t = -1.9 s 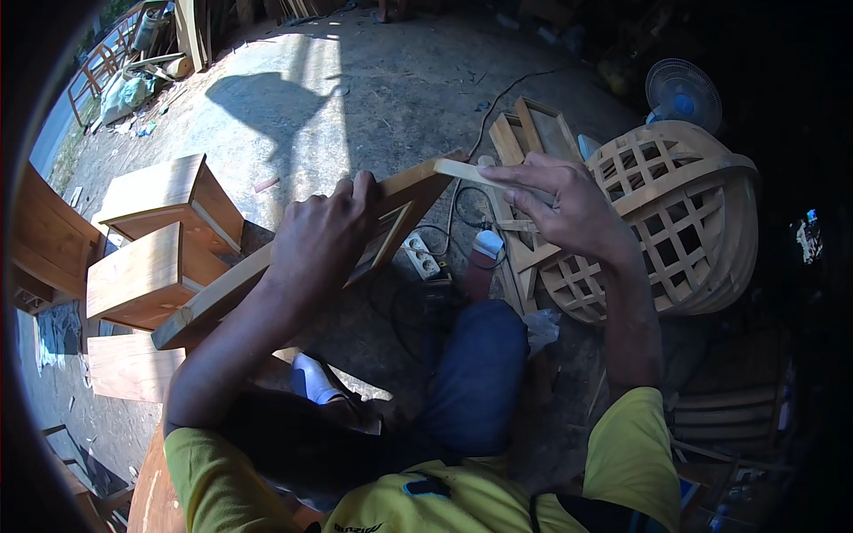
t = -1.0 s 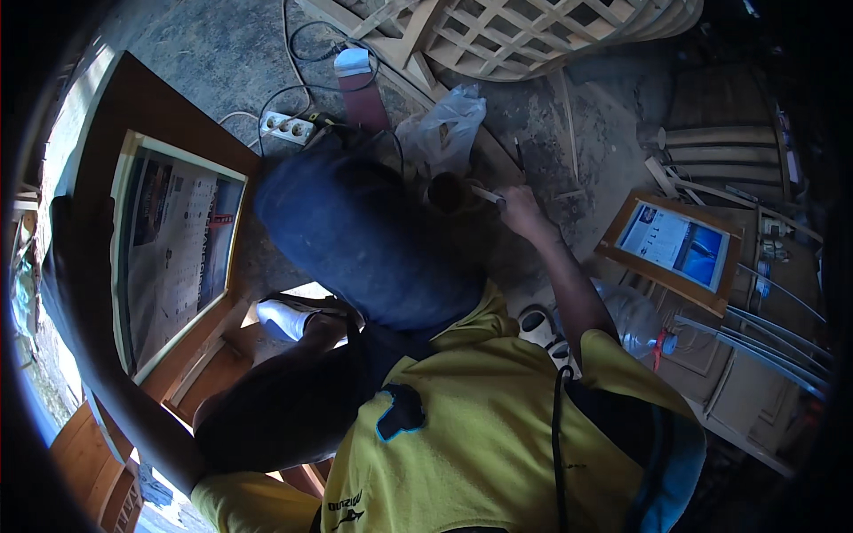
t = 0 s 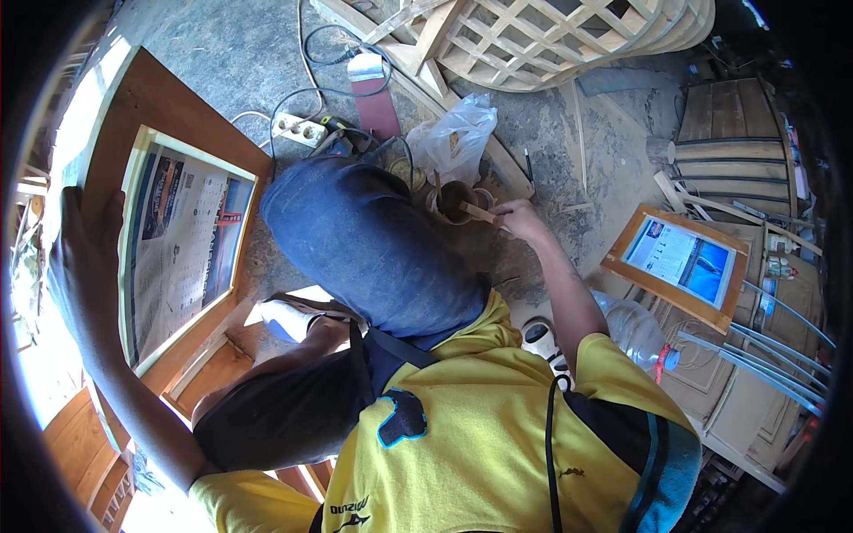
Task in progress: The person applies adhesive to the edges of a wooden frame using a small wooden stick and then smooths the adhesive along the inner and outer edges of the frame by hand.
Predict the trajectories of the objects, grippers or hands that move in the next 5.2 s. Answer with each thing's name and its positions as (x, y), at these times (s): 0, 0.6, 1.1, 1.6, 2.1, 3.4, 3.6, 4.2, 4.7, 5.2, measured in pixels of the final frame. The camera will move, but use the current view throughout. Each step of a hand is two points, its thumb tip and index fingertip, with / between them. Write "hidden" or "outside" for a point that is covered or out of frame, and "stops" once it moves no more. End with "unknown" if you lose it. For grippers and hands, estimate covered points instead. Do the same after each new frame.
wooden frame with calendar-covered pane: (184, 243) (154, 238) (140, 229) (143, 231) (141, 232) (142, 227) (140, 229) (144, 226) (133, 245) (142, 258)
small flat wooden stick: (485, 216) (262, 64) (190, 61) (165, 68) (183, 53) (168, 60) (170, 68) (166, 69) (244, 33) outside
left hand: (107, 201)/(79, 192) (143, 204)/(113, 208) (141, 192)/(117, 199) (140, 192)/(118, 200) (140, 190)/(116, 198) (140, 193)/(113, 195) (137, 191)/(110, 195) (140, 194)/(113, 198) (113, 174)/(89, 184) (111, 158)/(95, 167)
right hand: (496, 219)/(492, 217) (326, 72)/(277, 54) (251, 35)/(190, 42) (215, 41)/(176, 47) (235, 33)/(190, 40) (220, 38)/(178, 45) (218, 43)/(171, 56) (218, 41)/(170, 51) (261, 53)/(250, 42) (207, 36)/(211, 30)

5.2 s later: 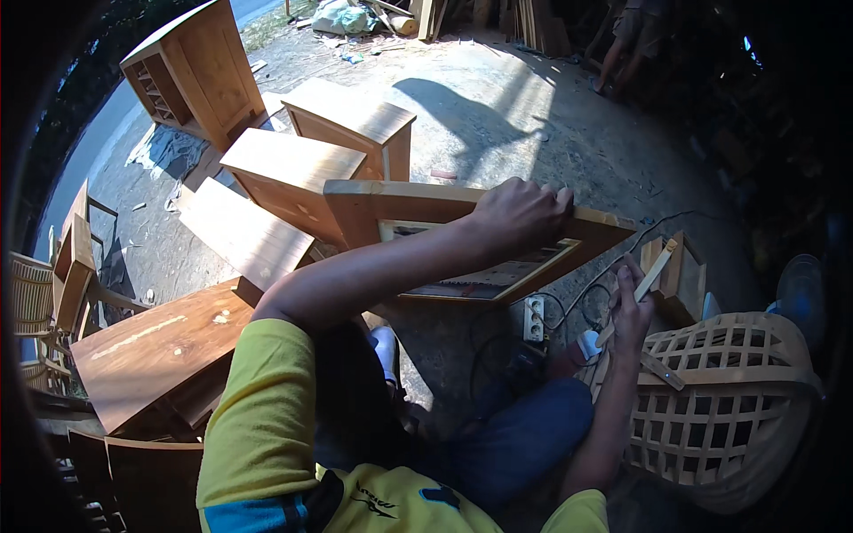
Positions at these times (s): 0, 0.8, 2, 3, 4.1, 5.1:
wooden frame with calendar-covered pane: (477, 253) (472, 254) (478, 253) (498, 193) (412, 361) (406, 355)
small flat wooden stick: (650, 276) (643, 236) (621, 235) (754, 107) (504, 199) (346, 323)
left hand: (559, 222)/(548, 200) outside (321, 218)/(322, 188) (250, 258)/(248, 230) (300, 409)/(300, 381) (316, 416)/(313, 378)
right hand: (627, 268)/(625, 257) (627, 233)/(617, 229) (604, 227)/(586, 231) (716, 94)/(692, 92) (461, 209)/(497, 225) (363, 339)/(346, 313)

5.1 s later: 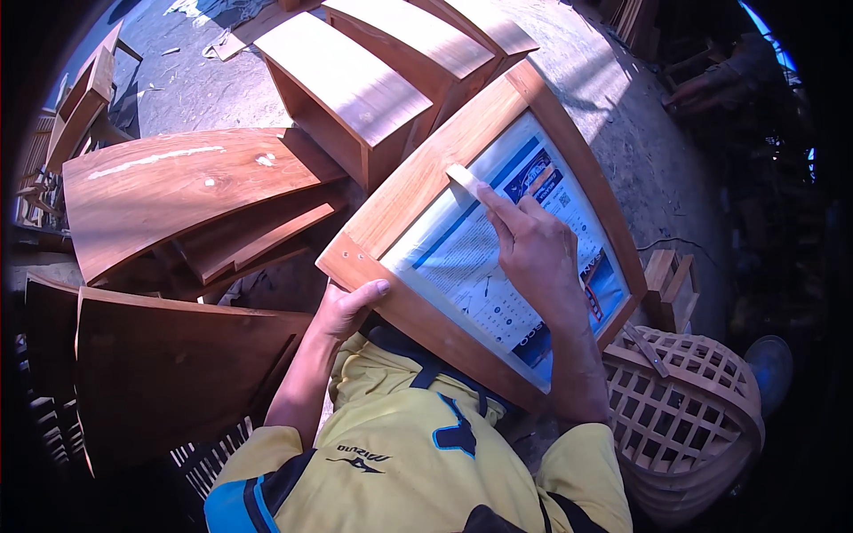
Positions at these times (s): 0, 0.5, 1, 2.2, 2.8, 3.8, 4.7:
wooden frame with calendar-covered pane: (500, 247) (501, 248) (483, 239) (475, 227) (479, 228) (495, 238) (493, 233)
small flat wooden stick: (480, 191) (486, 191) (636, 399) (493, 438) (495, 444) (462, 179) (467, 183)
left hand: (384, 285)/(377, 244) (381, 288)/(376, 251) (322, 243)/(330, 246) (301, 219)/(315, 220) (309, 222)/(322, 222) (378, 275)/(377, 234) (377, 274)/(376, 233)
right hand: (493, 212)/(484, 182) (502, 209)/(492, 184) (624, 405)/(628, 398) (496, 430)/(495, 429) (496, 446)/(495, 441) (472, 202)/(461, 173) (483, 196)/(473, 171)

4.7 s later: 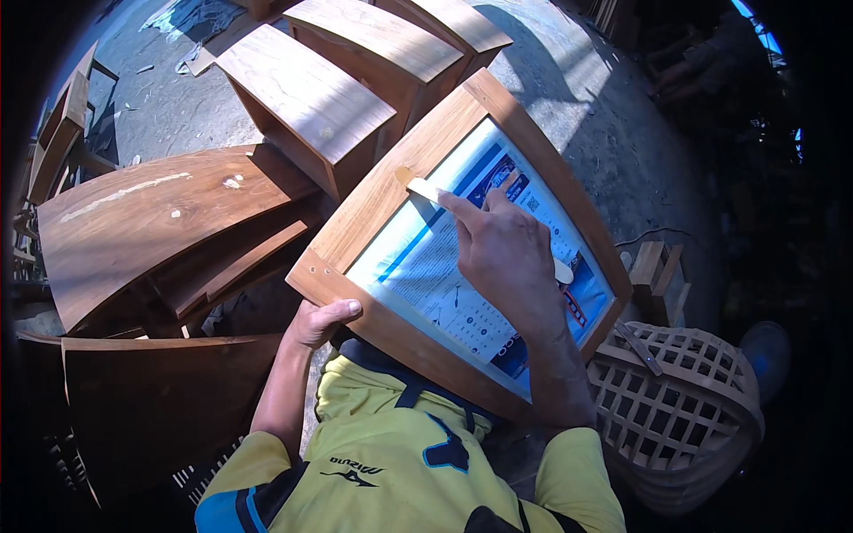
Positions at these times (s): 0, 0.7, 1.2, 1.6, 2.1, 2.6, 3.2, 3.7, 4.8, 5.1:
wooden frame with calendar-covered pane: (477, 251) (474, 246) (472, 247) (472, 250) (471, 250) (472, 251) (462, 263) (469, 271) (463, 266) (462, 265)
small flat wooden stick: (446, 203) (496, 110) (514, 117) (516, 124) (513, 105) (516, 128) (389, 266) (356, 289) (361, 280) (368, 284)
left hand: (357, 303)/(354, 256) (352, 312)/(349, 262) (350, 311)/(348, 264) (350, 313)/(350, 268) (351, 313)/(349, 265) (349, 315)/(347, 268) (364, 314)/(357, 258) (372, 324)/(365, 264) stops
right hand: (464, 217)/(452, 188) (507, 120)/(501, 106) (527, 127)/(519, 113) (528, 128)/(520, 118) (523, 111)/(517, 100) (527, 138)/(521, 125) (419, 285)/(393, 258) (384, 306)/(357, 282) (389, 301)/(367, 278) (398, 305)/(371, 281)

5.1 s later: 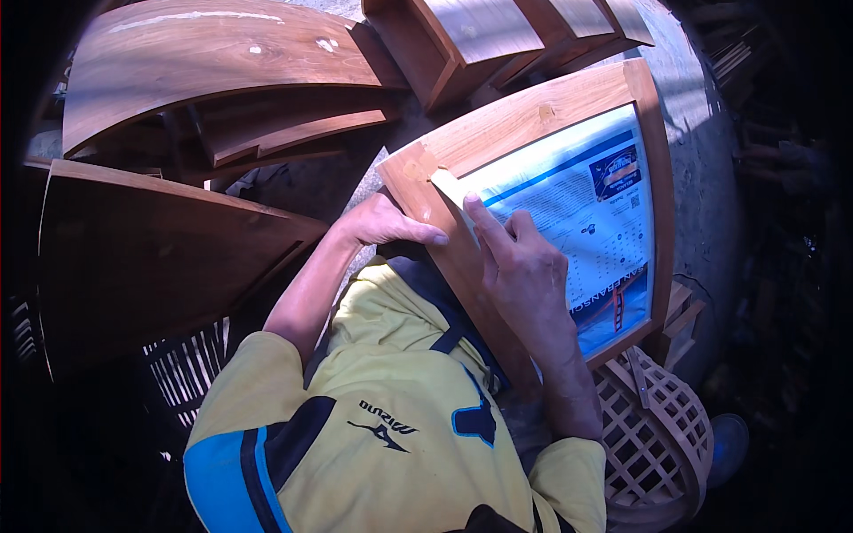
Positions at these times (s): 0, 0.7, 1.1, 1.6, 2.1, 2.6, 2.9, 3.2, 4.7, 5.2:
wooden frame with calendar-covered pane: (557, 224) (558, 226) (557, 224) (555, 224) (557, 224) (555, 224) (562, 223) (532, 220) (520, 203) (518, 200)
small flat wooden stick: (464, 201) (464, 204) (455, 190) (469, 214) (449, 195) (455, 201) (518, 238) (633, 322) (646, 345) (642, 346)
left hand: (439, 243)/(450, 176) (439, 244)/(450, 174) (442, 240)/(453, 176) (442, 239)/(452, 170) (442, 238)/(454, 172) (441, 241)/(451, 173) (430, 235)/(436, 183) (374, 208)/(375, 169) (356, 187)/(364, 157) (351, 174)/(359, 149)
right hand: (485, 236)/(470, 199) (479, 221)/(470, 194) (480, 233)/(464, 191) (488, 249)/(478, 207) (472, 236)/(461, 194) (480, 243)/(468, 199) (534, 275)/(537, 238) (624, 335)/(641, 318) (643, 352)/(647, 342) (635, 352)/(646, 346)

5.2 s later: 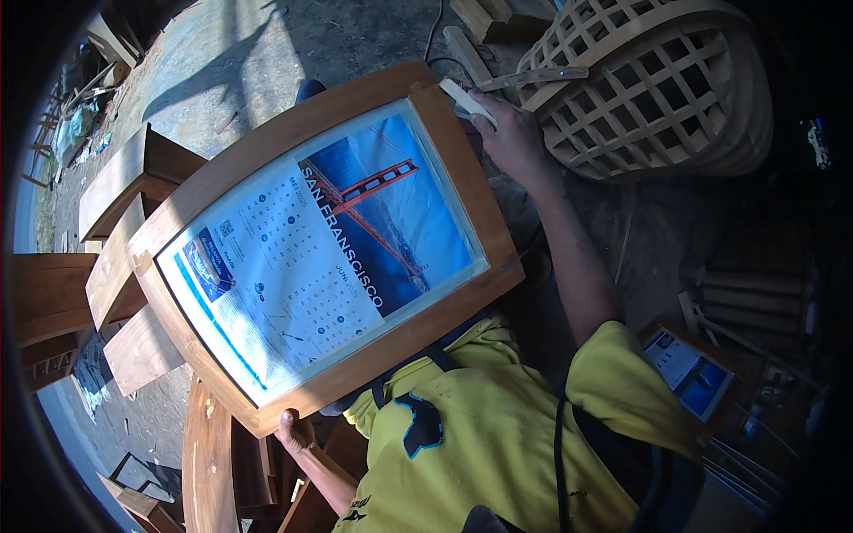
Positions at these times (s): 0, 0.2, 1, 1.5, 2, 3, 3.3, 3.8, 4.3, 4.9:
small flat wooden stick: (469, 104) (458, 98) (461, 95) (457, 102) (478, 130) (527, 266) (523, 266) (521, 284) (512, 281) (515, 279)
right hand: (476, 116)/(471, 94) (476, 122)/(465, 101) (471, 105)/(463, 91) (460, 109)/(452, 97) (490, 144)/(482, 126) (533, 284)/(529, 262) (532, 283)/(527, 262) (526, 297)/(523, 274) stops

